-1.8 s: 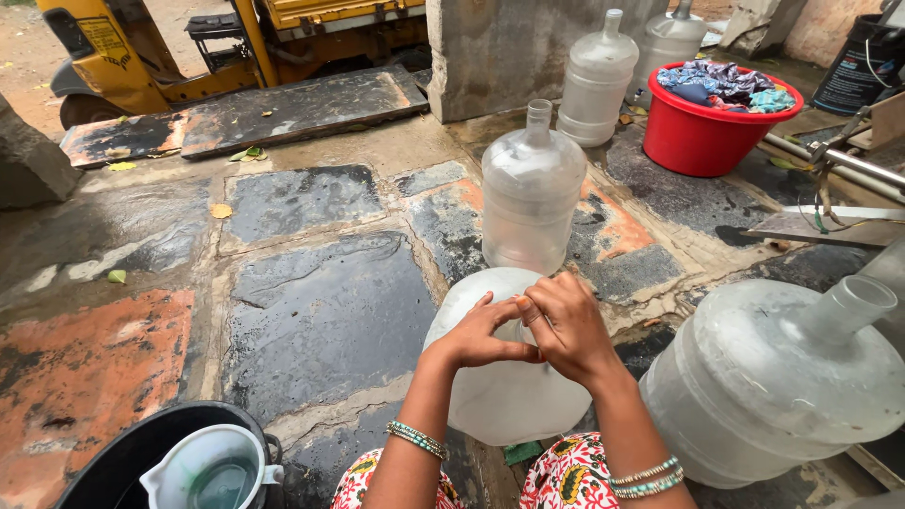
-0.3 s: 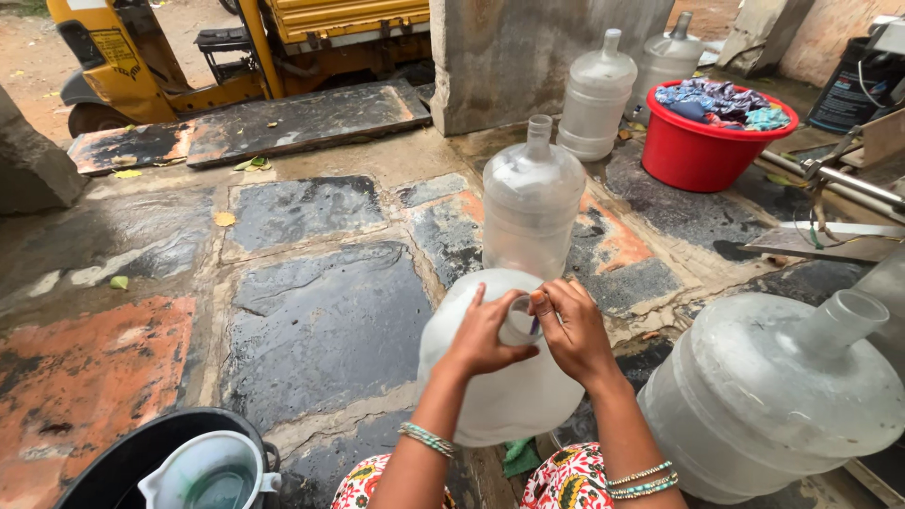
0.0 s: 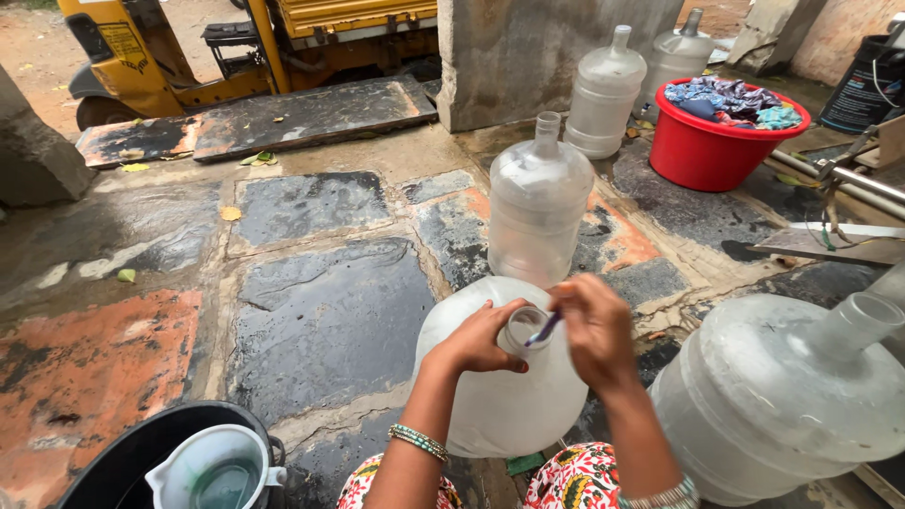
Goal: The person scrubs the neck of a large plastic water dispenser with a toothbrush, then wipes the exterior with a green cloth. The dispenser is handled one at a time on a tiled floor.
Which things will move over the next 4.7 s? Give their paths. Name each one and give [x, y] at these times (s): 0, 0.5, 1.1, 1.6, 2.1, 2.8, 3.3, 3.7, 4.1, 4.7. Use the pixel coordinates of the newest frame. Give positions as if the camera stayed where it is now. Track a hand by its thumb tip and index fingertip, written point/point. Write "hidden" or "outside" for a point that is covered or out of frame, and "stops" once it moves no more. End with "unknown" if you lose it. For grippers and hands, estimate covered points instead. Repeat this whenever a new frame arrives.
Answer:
large translucent plastic water jug: [503, 375] [509, 375] [499, 359] [475, 353] [446, 350] [431, 338] [431, 338] [431, 338] [431, 338] [421, 332]
purple and blue toothbrush: [546, 329] [549, 337] [612, 360] [585, 454] [585, 454] [585, 454] [585, 454] hidden hidden hidden
green scrubbing cloth: [525, 462] [525, 462] [525, 462] [525, 462] [520, 445] [581, 401] [597, 405] [590, 399] [565, 397] [512, 310]
left hand: [526, 372]/[531, 307] [560, 365]/[546, 306] [544, 332]/[530, 291] [505, 320]/[492, 280] [458, 317]/[436, 272] [436, 457]/[426, 377] outside/[288, 490] outside outside [415, 233]/[401, 215]
right hand: [563, 284]/[557, 307] [556, 282]/[556, 309] [649, 346]/[639, 341] [652, 507]/[628, 475] [500, 464]/[510, 447] [578, 401]/[579, 390] [563, 384]/[582, 387] [563, 362]/[568, 366] [562, 333]/[545, 373] [505, 262]/[515, 271]

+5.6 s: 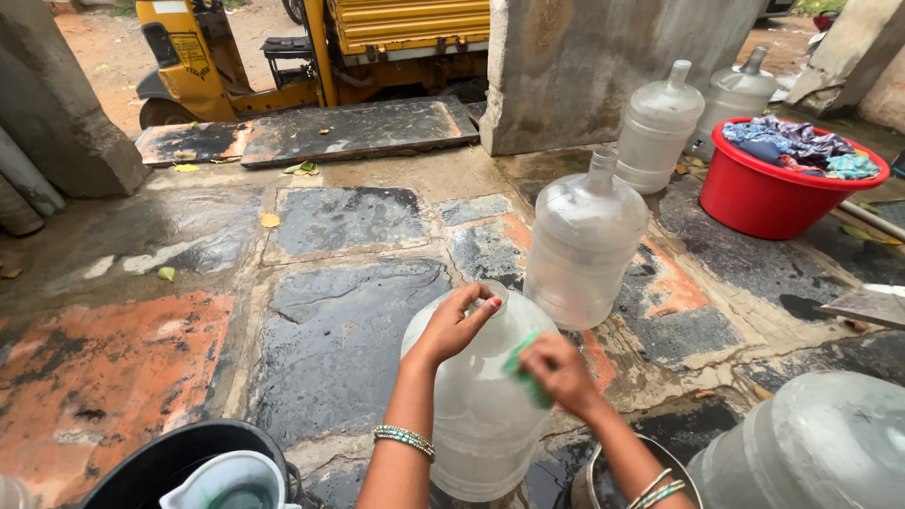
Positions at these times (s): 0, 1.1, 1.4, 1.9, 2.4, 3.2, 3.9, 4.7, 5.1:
large translucent plastic water jug: [478, 389] [460, 407] [463, 406] [466, 412] [449, 385] [423, 399] [420, 400] [398, 409] [419, 417]
green scrubbing cloth: [529, 368] [466, 378] [489, 308] [494, 323] [499, 339] [505, 370] [525, 376] [538, 408] [561, 428]
left hand: [501, 298]/[494, 300] [462, 306]/[443, 306] [447, 297]/[428, 303] [446, 292]/[434, 296] [404, 279]/[391, 288] [366, 294]/[360, 307] [366, 300]/[358, 311] [314, 315]/[307, 329] [320, 321]/[308, 335]
right hand: [504, 349]/[506, 352] [471, 445]/[457, 372] [520, 288]/[478, 293] [436, 273]/[429, 286] [508, 375]/[498, 323] [499, 412]/[487, 355] [535, 367]/[511, 342] [540, 395]/[525, 384] [594, 401]/[548, 411]

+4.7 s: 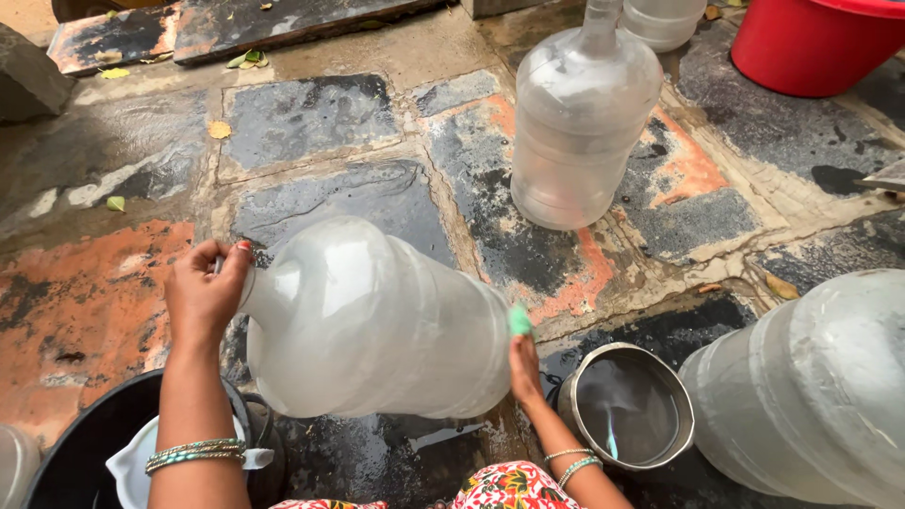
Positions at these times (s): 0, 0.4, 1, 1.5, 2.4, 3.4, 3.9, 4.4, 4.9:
large translucent plastic water jug: [376, 325] [399, 330] [397, 328] [400, 331] [399, 328] [412, 318] [409, 316] [406, 326] [404, 330]
green scrubbing cloth: [519, 321] [547, 335] [512, 310] [477, 344] [620, 341] [533, 323] [509, 282] [485, 278] [427, 283]
left hand: [249, 239]/[246, 256] [260, 246]/[251, 261] [260, 248]/[253, 255] [261, 247]/[255, 254] [275, 261]/[262, 268] [290, 252]/[280, 258] [285, 254]/[279, 257] [301, 244]/[293, 252] [309, 246]/[303, 251]
right hand: [520, 309]/[508, 292] [582, 307]/[536, 315] [496, 318]/[486, 295] [495, 341]/[472, 310] [613, 341]/[618, 332] [521, 310]/[515, 310] [492, 261]/[482, 257] [461, 259]/[470, 237] [428, 290]/[425, 244]

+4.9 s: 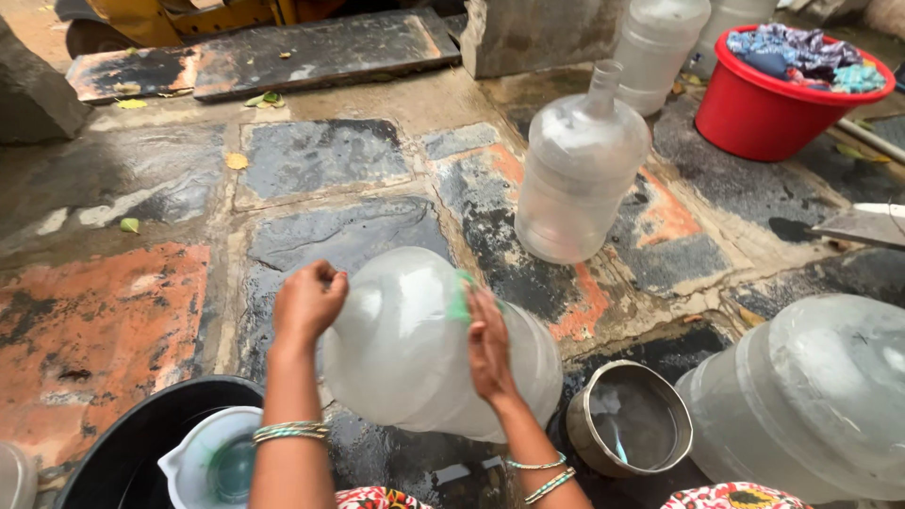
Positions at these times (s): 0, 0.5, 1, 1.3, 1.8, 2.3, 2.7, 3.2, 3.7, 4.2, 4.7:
large translucent plastic water jug: [431, 346] [435, 359] [422, 342] [440, 335] [438, 325] [428, 339] [443, 334] [454, 336] [451, 340] [467, 322] [466, 313]
green scrubbing cloth: [464, 298] [461, 270] [545, 337] [471, 326] [562, 376] [551, 352] [451, 316] [464, 254] [452, 270] [453, 297] [502, 266]
left hand: [350, 265]/[341, 271] [356, 277]/[346, 281] [328, 279]/[317, 285] [345, 272]/[332, 275] [358, 270]/[334, 258] [344, 275]/[320, 274] [356, 254]/[338, 257] [411, 246]/[390, 244] [417, 253]/[400, 248] [401, 237]/[389, 244] [418, 241]/[403, 239]
right hand: [471, 302]/[458, 266] [487, 246]/[430, 249] [537, 314]/[533, 297] [453, 341]/[461, 280] [596, 355]/[560, 349] [575, 332]/[552, 334] [451, 360]/[437, 295] [460, 262]/[449, 245] [431, 277]/[422, 258] [410, 328]/[418, 283] [513, 287]/[507, 250]

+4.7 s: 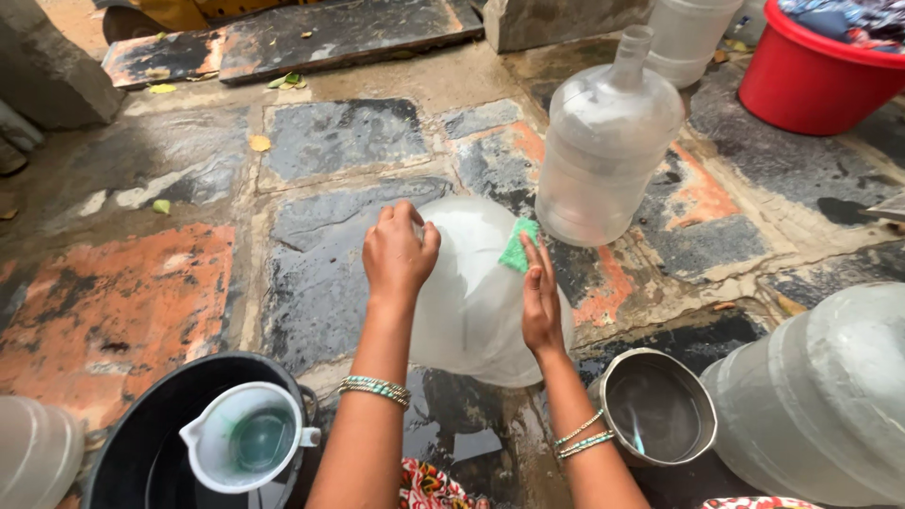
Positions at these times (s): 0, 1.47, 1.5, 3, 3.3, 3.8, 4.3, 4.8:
large translucent plastic water jug: [481, 294] [451, 315] [451, 315] [432, 333] [437, 327] [438, 326] [437, 325] [436, 332]
green scrubbing cloth: [519, 246] [519, 295] [506, 293] [549, 332] [523, 311] [529, 321] [488, 323] [526, 331]
left hand: [432, 220]/[416, 217] [377, 256]/[364, 259] [377, 257]/[363, 260] [340, 272]/[326, 272] [345, 266]/[329, 267] [345, 264]/[330, 264] [347, 263]/[328, 264] [339, 267]/[324, 269]
right hand: [530, 268]/[525, 229] [539, 302]/[513, 270] [525, 309]/[505, 268] [551, 320]/[548, 296] [526, 320]/[505, 279] [535, 306]/[519, 308] [478, 306]/[480, 284] [577, 348]/[542, 343]

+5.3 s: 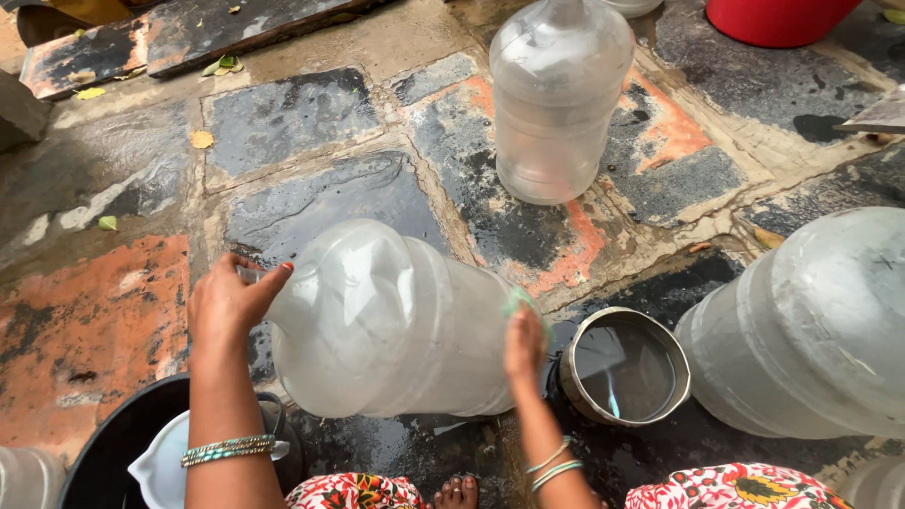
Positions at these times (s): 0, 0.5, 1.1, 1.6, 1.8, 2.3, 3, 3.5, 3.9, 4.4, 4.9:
large translucent plastic water jug: [393, 322] [400, 318] [415, 312] [414, 313] [416, 314] [415, 316] [405, 321] [409, 311] [408, 307] [405, 303] [404, 314]
green scrubbing cloth: [520, 305] [513, 285] [624, 337] [629, 343] [629, 349] [593, 325] [540, 303] [471, 304] [502, 300] [542, 321] [548, 318]
left hand: [297, 264]/[251, 267] [299, 254]/[256, 255] [324, 236]/[280, 237] [324, 237]/[286, 240] [325, 238]/[285, 238] [320, 244]/[282, 247] [305, 251]/[265, 255] [301, 247]/[266, 260] [289, 244]/[278, 237] [296, 252]/[282, 240] [281, 250]/[264, 247]
right hand: [518, 281]/[519, 268] [493, 252]/[495, 254] [599, 328]/[618, 320] [612, 310]/[621, 316] [637, 280]/[629, 313] [620, 267]/[595, 276] [535, 267]/[531, 264] [463, 293]/[465, 238] [506, 286]/[491, 253] [544, 304]/[545, 286] [567, 302]/[537, 303]

